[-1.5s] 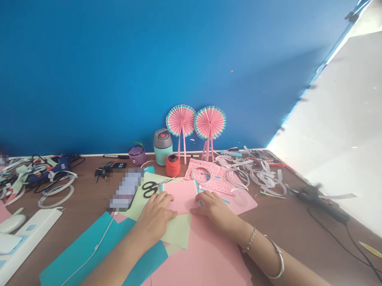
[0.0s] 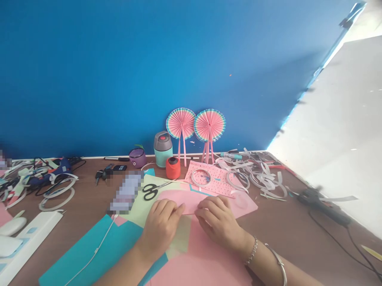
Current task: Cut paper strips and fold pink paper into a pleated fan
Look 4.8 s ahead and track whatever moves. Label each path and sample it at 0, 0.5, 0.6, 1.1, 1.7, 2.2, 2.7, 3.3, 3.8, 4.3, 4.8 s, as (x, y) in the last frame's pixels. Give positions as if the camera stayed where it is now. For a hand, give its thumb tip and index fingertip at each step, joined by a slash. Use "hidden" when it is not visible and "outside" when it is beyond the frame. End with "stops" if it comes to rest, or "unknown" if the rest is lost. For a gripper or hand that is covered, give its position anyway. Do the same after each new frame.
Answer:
pleated pink paper with teal edges: (181, 202) (183, 204) (182, 204) (182, 202) (182, 202) (182, 200) (182, 201) (182, 202) (183, 202) (177, 196) (179, 192)
left hand: (177, 211)/(186, 207) (169, 217)/(174, 223) (169, 215)/(174, 221) (168, 210)/(172, 214) (167, 211)/(170, 215) (167, 213)/(182, 211) (166, 216)/(180, 217) (167, 217)/(180, 221) (158, 209)/(167, 215) (180, 213)/(180, 213) (170, 208)/(183, 197)
right hand: (201, 214)/(195, 215) (204, 213)/(201, 218) (203, 211)/(199, 216) (204, 206)/(202, 213) (203, 206)/(200, 208) (202, 208)/(190, 208) (202, 212)/(188, 214) (200, 213)/(189, 215) (208, 211)/(198, 214) (202, 213)/(191, 211) (202, 218)/(195, 210)

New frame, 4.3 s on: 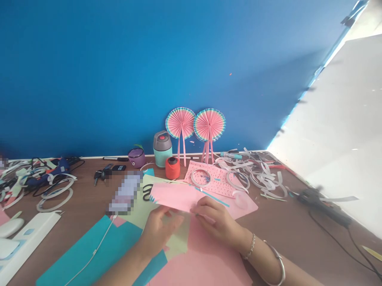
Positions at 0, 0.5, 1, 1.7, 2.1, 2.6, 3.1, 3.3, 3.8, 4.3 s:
left hand: (179, 214)/(179, 214) (169, 209)/(182, 198) (170, 212)/(172, 218) (165, 209)/(171, 214) (165, 209)/(170, 212) (165, 209)/(170, 212) (165, 210)/(170, 214) (164, 210)/(170, 214) (165, 215)/(186, 211) (154, 213)/(172, 218)
right hand: (201, 214)/(190, 212) (202, 219)/(195, 212) (204, 213)/(201, 218) (206, 209)/(201, 213) (206, 208)/(200, 212) (205, 206)/(200, 209) (205, 206)/(200, 208) (205, 205)/(200, 207) (201, 210)/(187, 210) (206, 212)/(195, 215)

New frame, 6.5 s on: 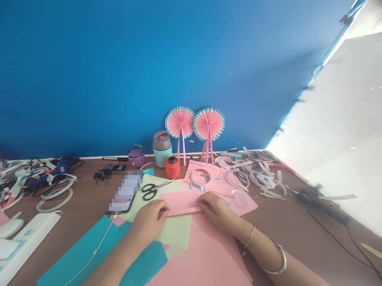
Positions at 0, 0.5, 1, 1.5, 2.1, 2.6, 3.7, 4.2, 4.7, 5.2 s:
pleated pink paper with teal edges: (182, 203) (181, 205) (181, 205) (181, 205) (182, 204) (182, 204) (180, 205) (186, 181) (167, 202) (185, 204)
left hand: (164, 211)/(169, 214) (165, 210)/(167, 213) (164, 209)/(168, 211) (163, 210)/(168, 213) (165, 213)/(184, 213) (163, 212)/(179, 217) (152, 214)/(171, 219) (154, 196)/(156, 192) (167, 209)/(173, 209) (174, 209)/(187, 203)
right hand: (202, 204)/(198, 205) (203, 205)/(199, 209) (202, 205)/(201, 209) (202, 206)/(200, 209) (197, 211)/(185, 211) (204, 207)/(190, 210) (202, 207)/(198, 209) (203, 196)/(205, 200) (196, 217)/(192, 208) (198, 216)/(189, 212)

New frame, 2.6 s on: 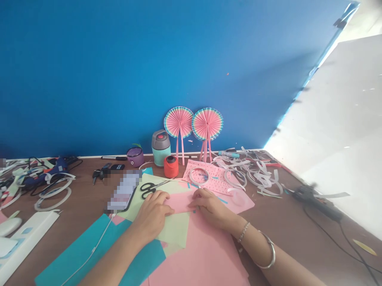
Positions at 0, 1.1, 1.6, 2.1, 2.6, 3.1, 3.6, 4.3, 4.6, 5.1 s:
pleated pink paper with teal edges: (180, 203) (178, 203) (184, 180) (165, 200) (183, 202) (181, 202) stops
left hand: (162, 210)/(177, 215) (151, 213)/(169, 217) (152, 194)/(155, 190) (165, 207)/(171, 207) (172, 207)/(185, 201) (170, 209)/(173, 213) (164, 211)/(169, 216) (164, 207)/(168, 212) (164, 206)/(169, 210) (164, 207)/(173, 210)
right hand: (202, 205)/(188, 208) (200, 205)/(196, 207) (201, 194)/(203, 198) (194, 215)/(190, 205) (196, 214)/(187, 210) (201, 205)/(197, 209) (204, 209)/(198, 213) (203, 206)/(197, 209) (202, 204)/(197, 208) (203, 205)/(195, 205)

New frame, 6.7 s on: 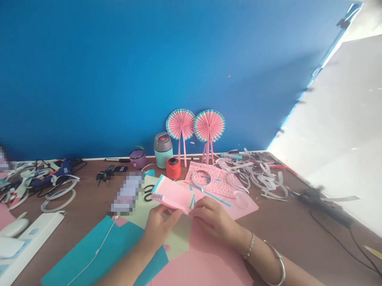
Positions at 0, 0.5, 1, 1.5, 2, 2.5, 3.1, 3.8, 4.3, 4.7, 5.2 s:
pleated pink paper with teal edges: (174, 195) (187, 196) (185, 209) (185, 210) (185, 209) (184, 207) (183, 207) (182, 196) (174, 197) (187, 197) (185, 210)
left hand: (180, 208)/(180, 214) (170, 206)/(181, 197) (174, 214)/(177, 220) (170, 214)/(174, 219) (169, 208)/(172, 214) (168, 207)/(172, 212) (171, 210)/(189, 211) (154, 200)/(164, 191) (179, 207)/(182, 212) (171, 207)/(184, 197) (172, 212)/(177, 216)
right hand: (199, 216)/(188, 215) (201, 217)/(194, 206) (200, 212)/(198, 217) (205, 210)/(200, 213) (204, 205)/(203, 211) (203, 204)/(202, 207) (201, 210)/(188, 212) (205, 204)/(197, 203) (196, 219)/(185, 215) (202, 212)/(192, 201) (200, 212)/(196, 215)

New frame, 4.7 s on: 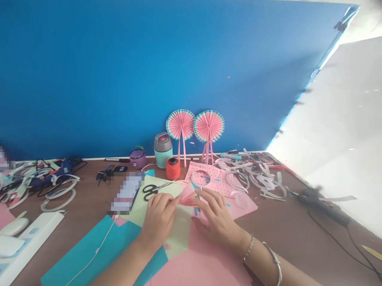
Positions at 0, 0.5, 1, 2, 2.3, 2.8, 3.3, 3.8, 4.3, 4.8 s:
pleated pink paper with teal edges: (187, 197) (185, 210) (185, 212) (183, 211) (183, 210) (182, 210) (182, 210) (182, 210) (181, 211) (179, 208)
left hand: (171, 206)/(184, 197) (171, 212)/(177, 215) (167, 211)/(173, 216) (164, 209)/(168, 213) (165, 208)/(167, 212) (164, 207)/(167, 210) (164, 208)/(167, 211) (165, 211)/(181, 211) (157, 212)/(172, 217) (153, 207)/(168, 205)
right hand: (201, 212)/(192, 201) (199, 212)/(195, 215) (204, 224)/(195, 212) (207, 211)/(200, 213) (206, 210)/(200, 212) (207, 210)/(200, 212) (207, 209)/(199, 211) (202, 213)/(184, 211) (207, 214)/(194, 216) (208, 213)/(197, 214)

